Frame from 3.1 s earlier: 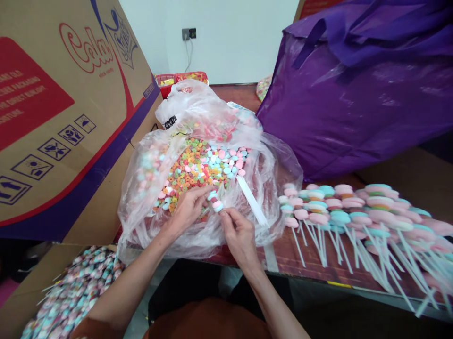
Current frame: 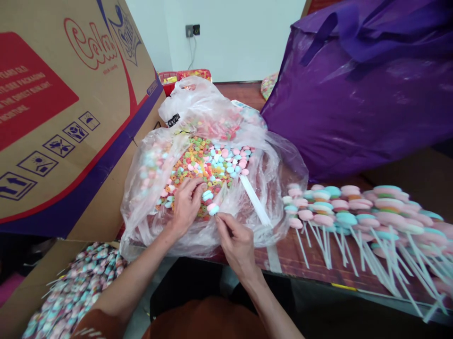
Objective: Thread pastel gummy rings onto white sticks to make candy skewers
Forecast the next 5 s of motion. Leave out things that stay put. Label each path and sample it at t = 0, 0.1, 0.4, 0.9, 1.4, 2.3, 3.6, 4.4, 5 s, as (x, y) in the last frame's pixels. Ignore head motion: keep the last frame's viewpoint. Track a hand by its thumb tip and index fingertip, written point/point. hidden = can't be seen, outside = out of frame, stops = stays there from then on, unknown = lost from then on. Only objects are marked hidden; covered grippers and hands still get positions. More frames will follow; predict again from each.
candy skewer with red ring: (211, 204) (211, 204) (209, 205) (209, 205) (232, 202) (232, 204) (242, 201) (237, 203) (226, 204)
pale pastel candy piece: hidden hidden hidden hidden hidden hidden (230, 179) (228, 180) (219, 184)
left hand: (204, 185)/(207, 185) (204, 185)/(208, 185) (205, 186)/(205, 190) (206, 191)/(206, 193) (220, 178)/(224, 186) (225, 161)/(230, 157) (229, 180)/(229, 183) (225, 183)/(228, 176) (219, 189)/(221, 183)
right hand: (218, 219)/(211, 220) (219, 218)/(212, 220) (218, 220)/(211, 220) (217, 217)/(210, 221) (235, 215)/(231, 219) (238, 216)/(233, 223) (244, 212)/(241, 222) (242, 215)/(237, 221) (232, 216)/(230, 226)

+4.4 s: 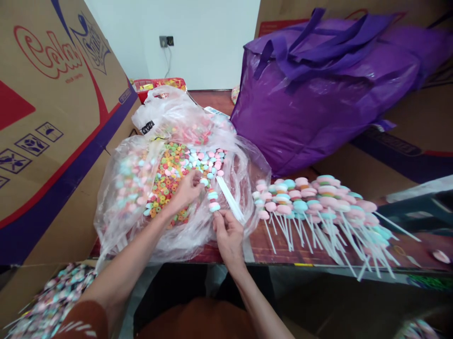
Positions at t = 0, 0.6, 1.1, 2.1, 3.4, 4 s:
candy skewer with red ring: (214, 202) (204, 205) (203, 204) (202, 203) (298, 198) (298, 198)
pale pastel candy piece: (204, 182) (196, 187) (199, 191) (199, 192) hidden hidden
left hand: (202, 186)/(204, 178) (196, 192)/(198, 185) (195, 195)/(203, 189) (199, 192)/(199, 188) (189, 180)/(193, 178) (216, 171)/(217, 168)
right hand: (217, 213)/(213, 220) (209, 216)/(207, 225) (206, 214)/(206, 225) (210, 217)/(201, 218) (237, 200)/(232, 200) (237, 200)/(232, 202)

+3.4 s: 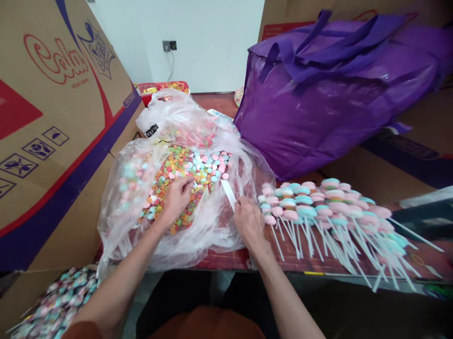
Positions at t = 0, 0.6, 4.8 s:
candy skewer with green ring: hidden (234, 207) (265, 253)
left hand: (192, 184)/(197, 181) (219, 174)/(220, 171) (254, 222)/(251, 213)
right hand: (241, 204)/(236, 204) (241, 205)/(236, 206) (273, 282)/(256, 255)

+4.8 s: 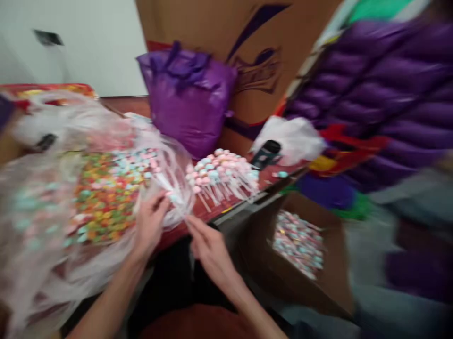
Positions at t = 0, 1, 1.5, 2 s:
candy skewer with green ring: (181, 210) (184, 213) (182, 214) (164, 210)
blue and white candy piece: (173, 198) (177, 203) (180, 209) (164, 210)
left hand: (173, 195)/(172, 190) (180, 204)/(179, 199) (177, 212)/(183, 203) (137, 179)/(142, 183)
right hand: (188, 224)/(178, 216) (196, 227)/(186, 218) (185, 220)/(177, 215) (176, 223)/(166, 217)

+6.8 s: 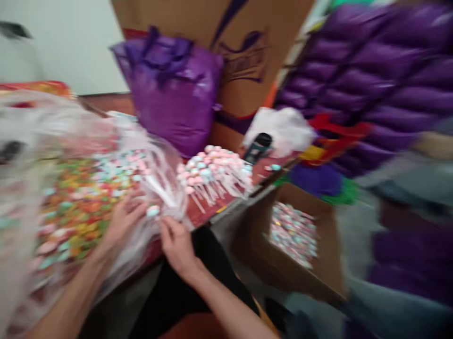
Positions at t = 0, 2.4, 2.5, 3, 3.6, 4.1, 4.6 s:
candy skewer with green ring: (154, 212) (165, 195) (175, 194) (165, 200) (158, 220) stops
blue and white candy piece: (153, 211) (165, 195) (175, 194) (166, 201) (159, 221) (159, 224) (158, 220)
left hand: (154, 200)/(152, 194) (166, 211)/(158, 202) (161, 210)/(157, 204) (165, 215)/(160, 212) (148, 208)/(146, 201) (148, 213)/(149, 205) (152, 219)/(157, 209)
right hand: (156, 225)/(149, 232) (160, 202)/(163, 214) (170, 203)/(172, 216) (163, 210)/(165, 219) (167, 230)/(159, 233) (167, 231)/(160, 242) (161, 223)/(161, 234)

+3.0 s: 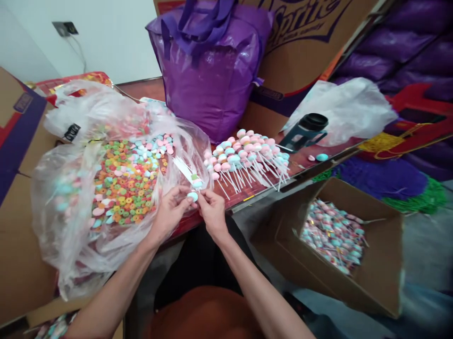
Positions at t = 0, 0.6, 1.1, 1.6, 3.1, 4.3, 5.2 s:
candy skewer with green ring: (197, 184) (190, 202) (189, 204) (188, 201) (183, 199) (203, 196) (194, 202)
blue and white candy piece: (197, 185) (191, 202) (191, 205) (189, 201) (186, 202) (205, 199) (198, 205)
blue and pink candy piece: (193, 196) (178, 187) (179, 192) (185, 197) (178, 193) (198, 190) (188, 197)
left hand: (198, 197)/(192, 194) (182, 189)/(179, 183) (181, 194)/(181, 186) (184, 199)/(188, 191) (163, 165)/(167, 167) (187, 192)/(190, 196) (186, 192)/(188, 191)
right hand: (195, 192)/(195, 201) (198, 211)/(190, 213) (198, 212)/(191, 221) (193, 205)/(192, 215) (188, 206)/(191, 219) (207, 204)/(209, 217) (204, 209)/(201, 218)

